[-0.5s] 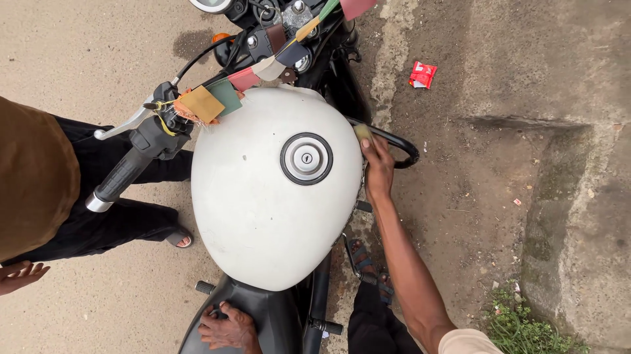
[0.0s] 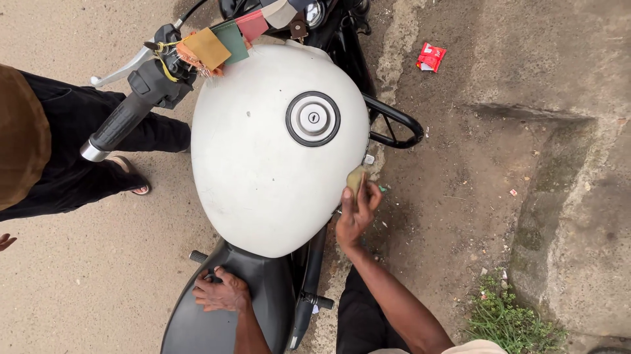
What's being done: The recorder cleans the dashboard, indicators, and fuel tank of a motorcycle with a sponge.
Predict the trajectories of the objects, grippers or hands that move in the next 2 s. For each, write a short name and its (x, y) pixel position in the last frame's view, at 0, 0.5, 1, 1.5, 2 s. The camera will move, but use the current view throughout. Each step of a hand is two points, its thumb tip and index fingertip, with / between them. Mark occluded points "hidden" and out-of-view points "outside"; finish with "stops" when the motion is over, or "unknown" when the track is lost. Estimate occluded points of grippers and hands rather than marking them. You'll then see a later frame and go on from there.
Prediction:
yellow-green sponge: (356, 180) (327, 171) (314, 225) (309, 232) (311, 239)
right hand: (352, 184)/(357, 169) (321, 185)/(324, 167) (306, 233)/(304, 228) (300, 242)/(303, 239) (299, 249)/(299, 243)

